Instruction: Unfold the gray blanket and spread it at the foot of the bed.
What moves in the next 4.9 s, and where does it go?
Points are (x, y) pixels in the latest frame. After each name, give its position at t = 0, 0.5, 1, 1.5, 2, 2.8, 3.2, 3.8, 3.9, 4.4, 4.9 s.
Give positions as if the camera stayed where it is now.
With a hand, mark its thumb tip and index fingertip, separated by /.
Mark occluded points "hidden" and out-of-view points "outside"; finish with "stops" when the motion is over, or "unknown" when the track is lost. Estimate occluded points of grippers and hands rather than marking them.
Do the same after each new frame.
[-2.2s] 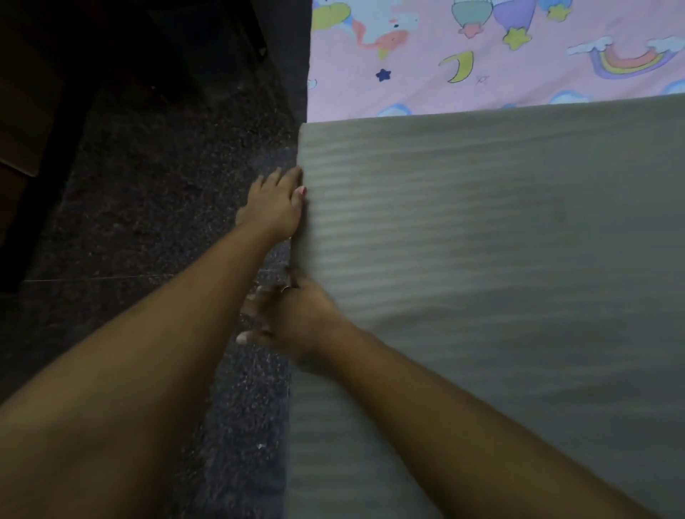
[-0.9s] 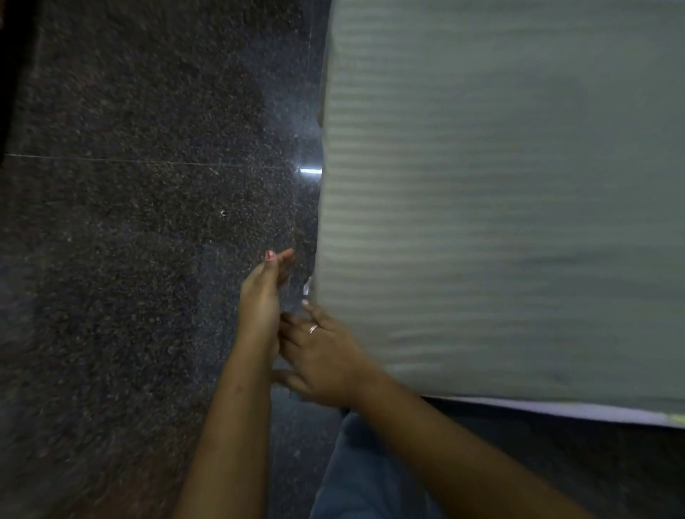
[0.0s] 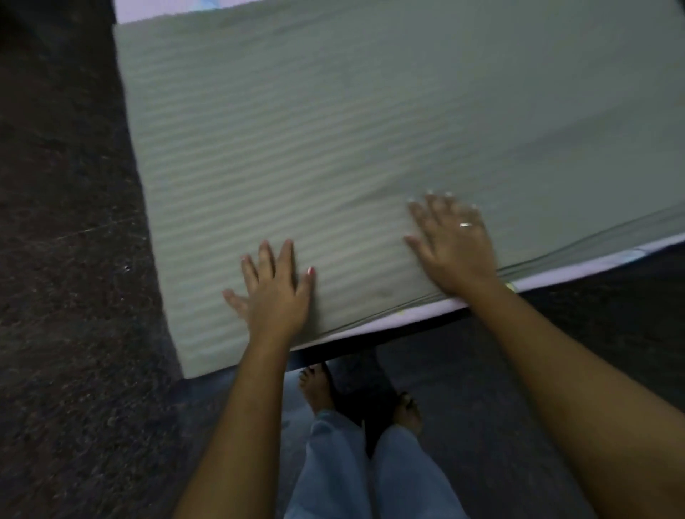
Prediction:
gray striped blanket: (417, 139) (413, 145) (403, 125) (440, 106) (437, 105) (436, 119) (427, 137) (400, 139) (392, 142) (389, 153) (372, 150)
left hand: (305, 264)/(285, 238) (391, 193)/(381, 156) (487, 163)/(487, 128) (571, 119)/(569, 88) (540, 57)/(531, 24) (492, 47)/outside (498, 44)/outside (418, 18)/outside (416, 15)/outside (301, 25)/outside (167, 60)/(137, 38)
right hand: (411, 237)/(416, 207) (405, 196)/(411, 171) (495, 128)/(498, 111) (662, 98)/(677, 88) outside outside outside (418, 28)/(429, 11) (414, 33)/(426, 20) (408, 45)/(423, 18) (310, 42)/(326, 17)

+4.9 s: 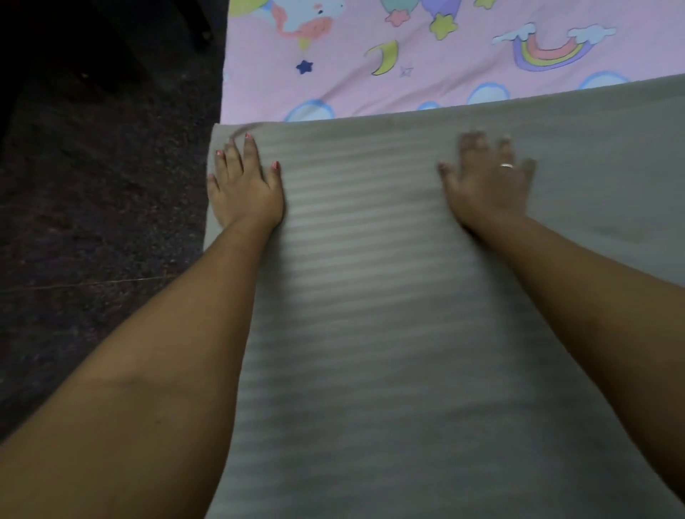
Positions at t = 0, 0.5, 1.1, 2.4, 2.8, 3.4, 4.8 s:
gray striped blanket: (503, 310) (459, 301) (411, 315) (411, 316) (404, 300) (447, 283) (554, 280)
left hand: (271, 163)/(244, 135) (210, 320)/(230, 319) (128, 460)/(169, 436) (253, 285)/(213, 257) (252, 226)/(220, 199) (248, 227)/(233, 200) (643, 150)/(610, 113)
right hand: (444, 163)/(467, 135) (174, 291)/(188, 264) (162, 494)/(201, 472) (213, 235)/(200, 207) (198, 184)/(195, 147) (263, 214)/(254, 185) (630, 120)/(622, 90)

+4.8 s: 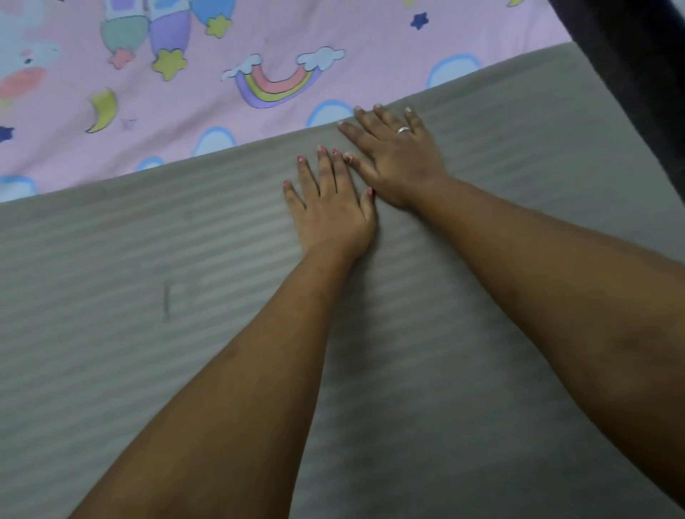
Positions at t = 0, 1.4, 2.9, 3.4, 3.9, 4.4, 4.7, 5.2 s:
gray striped blanket: (310, 332) (361, 317) (317, 375) (306, 391) (264, 407) (266, 405) (222, 424) (124, 456)
left hand: (364, 186)/(330, 149) (424, 167)/(397, 128) (596, 490)/(612, 458) (278, 508)/(292, 441) (144, 394)/(141, 343) (2, 385)/outside outside outside
right hand: (349, 154)/(344, 120) (573, 106)/(588, 83) (667, 396)/outside outside/(299, 457) (236, 358)/(263, 295) (225, 258)/(255, 214) (39, 403)/(66, 335) outside

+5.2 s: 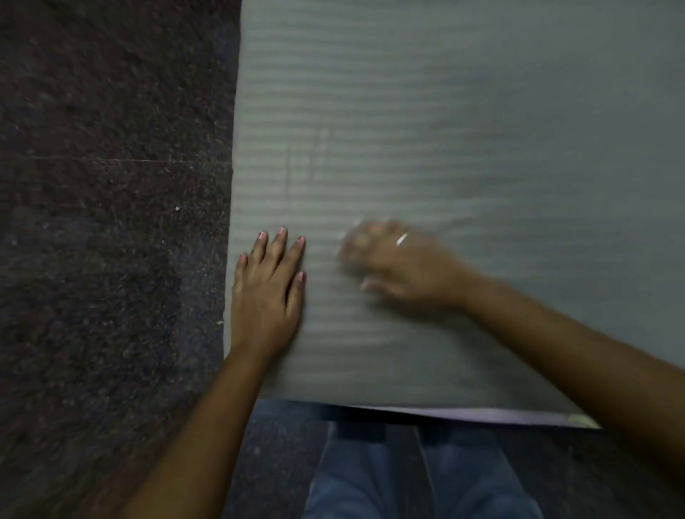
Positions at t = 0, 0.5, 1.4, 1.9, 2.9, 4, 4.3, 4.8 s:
gray striped blanket: (503, 182) (556, 196) (490, 215) (587, 222) (642, 256) (572, 216) (540, 200) (581, 189)
left hand: (297, 272)/(297, 238) (342, 288)/(348, 258) (267, 251)/(265, 225) (396, 301)/(397, 272) (672, 354)/(640, 308) outside outside outside
right hand: (358, 276)/(345, 245) (329, 442)/(311, 403) (268, 436)/(250, 411) (377, 391)/(370, 346) (677, 354)/(667, 314) outside outside outside

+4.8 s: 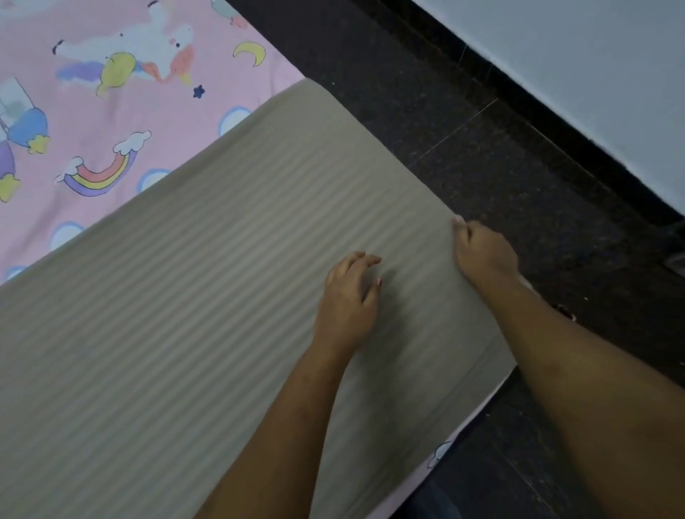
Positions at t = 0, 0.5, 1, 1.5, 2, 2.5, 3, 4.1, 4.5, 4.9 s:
gray striped blanket: (203, 353) (222, 383) (235, 364) (238, 312) (250, 310) (253, 329) (247, 354) (296, 377) stops
left hand: (376, 277)/(378, 257) (373, 285)/(369, 264) (319, 358)/(303, 327) outside outside outside outside outside outside outside
right hand: (459, 217)/(466, 233) (433, 209)/(443, 194) (506, 257)/(518, 256) outside outside outside outside outside outside outside

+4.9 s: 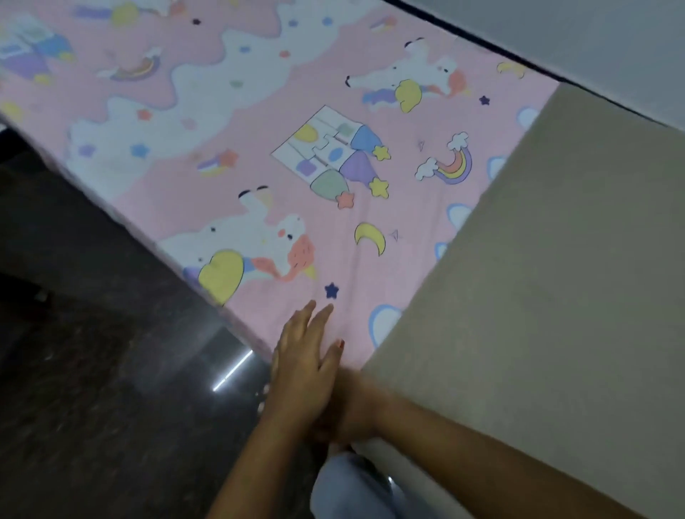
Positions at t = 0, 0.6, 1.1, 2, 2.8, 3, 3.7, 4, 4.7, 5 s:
left hand: (335, 334)/(330, 300) (312, 201)/(308, 187) (191, 200)/(175, 182) (169, 155)/(161, 164) (306, 134)/(307, 116) (295, 127)/(291, 114) (161, 68)/(167, 59) (140, 55)/(145, 46) (131, 83)/(135, 75) (125, 98)/(140, 88)
right hand: (308, 392)/(298, 378) (256, 289)/(266, 289) (181, 239)/(200, 214) (343, 178)/(369, 180) (403, 163)/(429, 160) (264, 141)/(281, 125) (131, 80)/(147, 93) (208, 86)/(232, 88) (200, 131)/(231, 135) (110, 113)/(142, 110)

